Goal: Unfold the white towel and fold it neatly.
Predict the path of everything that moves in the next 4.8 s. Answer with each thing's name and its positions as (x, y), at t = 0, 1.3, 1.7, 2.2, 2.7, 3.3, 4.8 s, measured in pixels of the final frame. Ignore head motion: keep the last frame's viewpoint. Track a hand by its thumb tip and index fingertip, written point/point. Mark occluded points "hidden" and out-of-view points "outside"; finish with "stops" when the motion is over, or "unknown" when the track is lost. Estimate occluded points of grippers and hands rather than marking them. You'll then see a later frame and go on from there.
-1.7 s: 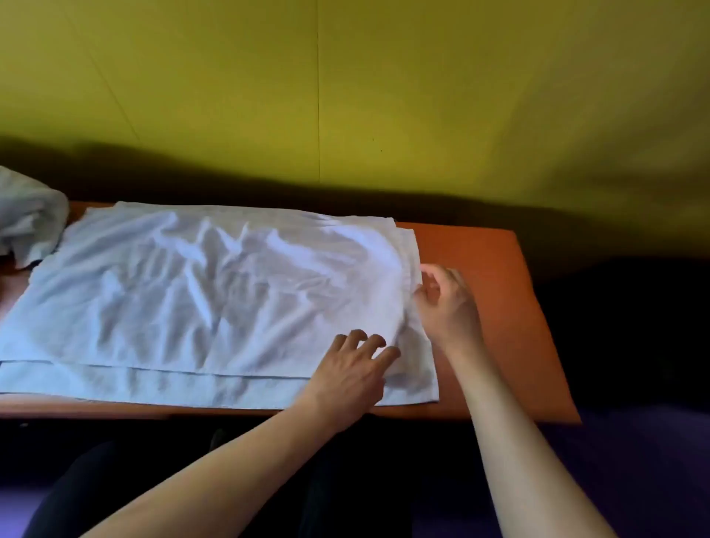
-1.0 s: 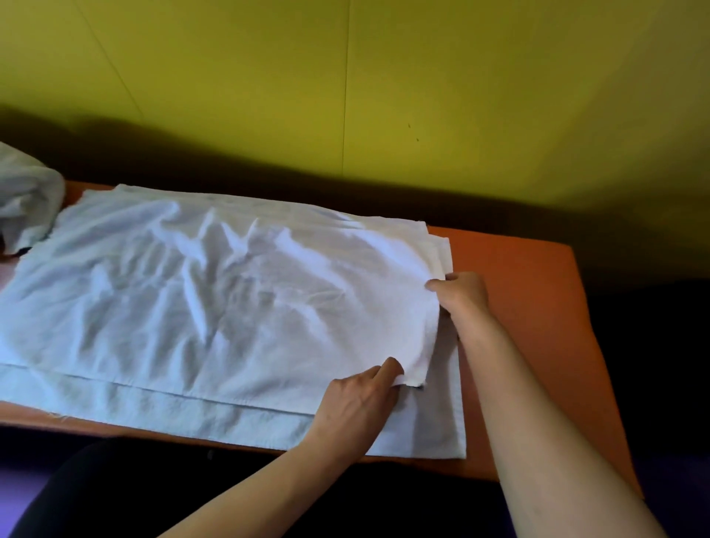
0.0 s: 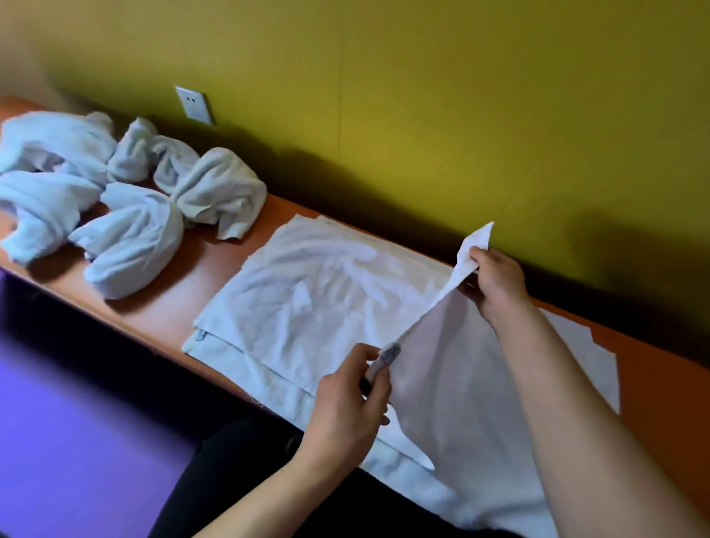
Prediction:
white towel: (355, 311) (316, 308) (316, 301) (302, 361) (312, 337) (321, 330) (275, 291)
left hand: (382, 369)/(388, 370) (221, 316)/(203, 306) (203, 295)/(195, 303) (165, 388)/(159, 375) (179, 391)/(181, 370) (229, 268)/(225, 283) (214, 347)/(221, 334)
right hand: (469, 251)/(465, 247) (357, 352)/(369, 351) (372, 383)/(376, 395) (423, 445)/(428, 434) (412, 423)/(420, 407) (420, 300)/(418, 312) (244, 293)/(251, 290)

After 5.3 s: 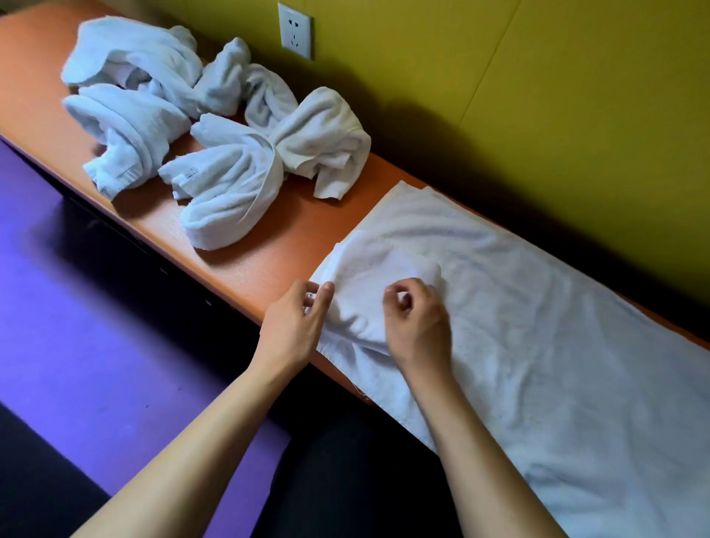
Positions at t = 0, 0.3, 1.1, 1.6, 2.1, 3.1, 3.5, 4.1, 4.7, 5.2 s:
white towel: (372, 283) (376, 300) (447, 313) (622, 394) outside outside stops
white towel: (521, 355) (521, 355) (521, 355) (521, 355) (521, 355) (521, 355) (419, 319) (414, 314) (428, 317) (446, 326)
left hand: (326, 283)/(325, 297) (327, 303)/(314, 313) (434, 333)/(419, 320) (660, 426)/(641, 399) outside outside outside outside (689, 476)/(664, 513) (430, 357)/(431, 366)
right hand: (391, 289)/(391, 292) (420, 303)/(433, 315) (524, 330)/(528, 324) outside outside outside outside outside outside (542, 204)/(530, 210)

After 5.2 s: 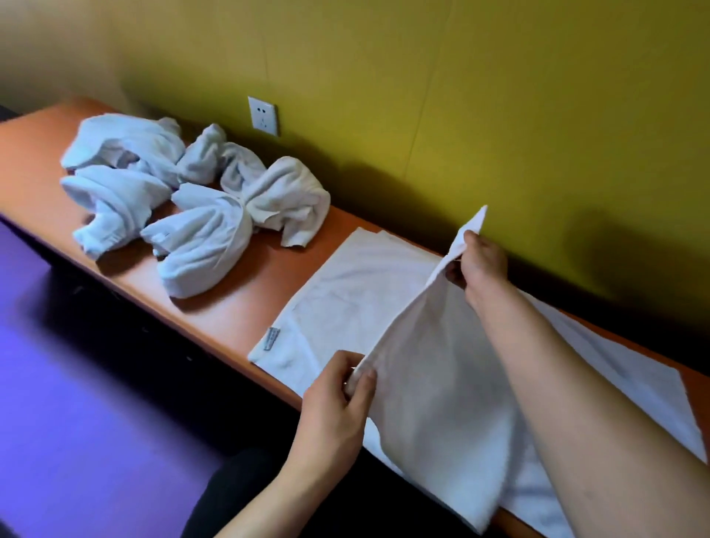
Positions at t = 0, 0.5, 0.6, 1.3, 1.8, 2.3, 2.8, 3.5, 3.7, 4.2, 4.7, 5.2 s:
white towel: (422, 361) (366, 355) (358, 354) (382, 353) (383, 377) (392, 377) (390, 365) (397, 315) (400, 324) (396, 323) (370, 312) (344, 288)
left hand: (370, 366)/(372, 375) (274, 327)/(276, 335) (266, 329)/(268, 338) (265, 348)/(253, 347) (239, 375)/(245, 380) (257, 429)/(270, 401) (273, 350)/(262, 366) (327, 247)/(313, 257) (318, 254)/(302, 254) (363, 342)/(364, 310) (302, 344)/(305, 322) (291, 333)/(284, 313)
right hand: (464, 234)/(455, 239) (381, 212)/(373, 216) (369, 217)/(361, 224) (440, 451)/(465, 474) (493, 494)/(502, 492) (502, 468)/(518, 456) (518, 398)/(513, 401) (499, 282)/(497, 289) (494, 302)/(499, 304) (478, 355)/(482, 384) (434, 294)/(443, 293) (291, 318)/(302, 301)

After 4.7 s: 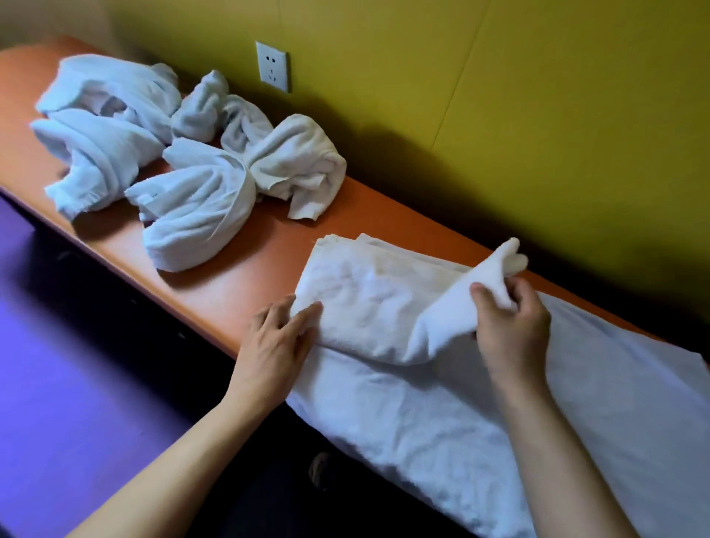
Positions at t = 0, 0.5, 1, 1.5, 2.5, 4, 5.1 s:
white towel: (394, 302) (358, 270) (354, 286) (357, 287) outside outside outside
white towel: (472, 410) (472, 410) (472, 410) (472, 410) (472, 410) (472, 410) (554, 422)
left hand: (310, 333)/(315, 309) (298, 321)/(290, 296) (314, 297)/(296, 294) (320, 297)/(302, 288) (685, 526)/(709, 459) outside/(678, 505) (431, 349)/(411, 320)
right hand: (476, 285)/(485, 284) (300, 304)/(314, 284) (415, 296)/(424, 302) (389, 291)/(392, 297) outside outside (647, 485)/(667, 468)

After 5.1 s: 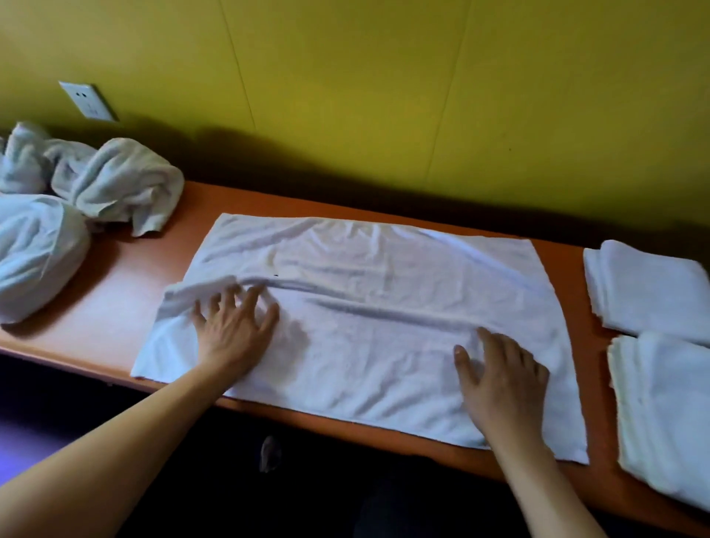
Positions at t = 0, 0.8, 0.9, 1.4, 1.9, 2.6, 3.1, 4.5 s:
white towel: (372, 327) (376, 315) (364, 312) (363, 310) (367, 311) (358, 322) (298, 306) (286, 317)
left hand: (272, 306)/(259, 289) (305, 265)/(300, 238) (340, 278)/(338, 253) (560, 463)/(555, 420) (556, 419)/(555, 408) (473, 364)/(446, 398) (223, 318)/(231, 328) (171, 353)/(159, 367)
right hand: (462, 351)/(484, 332) (491, 273)/(506, 256) (505, 270)/(515, 255) (546, 268)/(538, 268) (551, 267)/(561, 264) (544, 191)/(543, 196) (348, 164)/(348, 163) (366, 415)/(378, 417)

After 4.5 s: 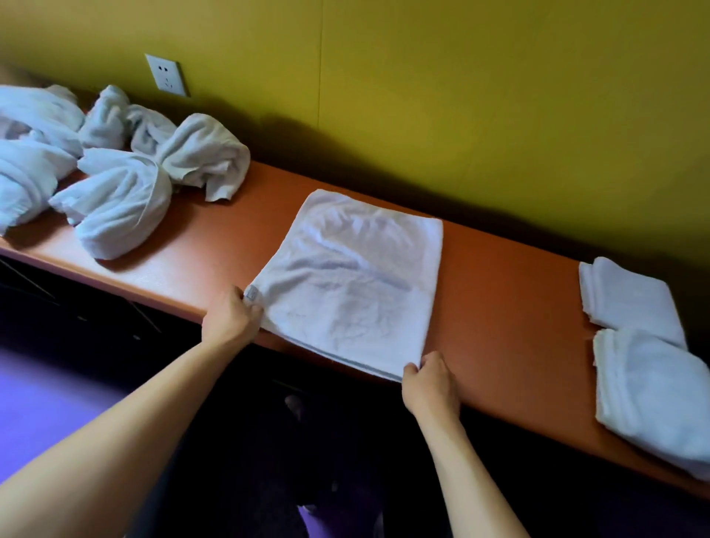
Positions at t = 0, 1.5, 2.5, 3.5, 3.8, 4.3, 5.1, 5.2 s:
white towel: (355, 280) (362, 279) (372, 286) (350, 278) (348, 287) (374, 315) (568, 329) (600, 335)
left hand: (255, 298)/(244, 308) (282, 224)/(274, 237) (343, 299)/(341, 274) (294, 297)/(302, 288) (321, 306)/(308, 289) (351, 327)/(330, 307) (572, 335)/(539, 298) (613, 336)/(572, 290)
right hand: (412, 363)/(419, 367) (456, 243)/(454, 256) (441, 305)/(445, 321) (313, 318)/(323, 307) (387, 286)/(402, 280) (402, 316)/(410, 314) (604, 338)/(606, 330) (639, 342)/(638, 333)

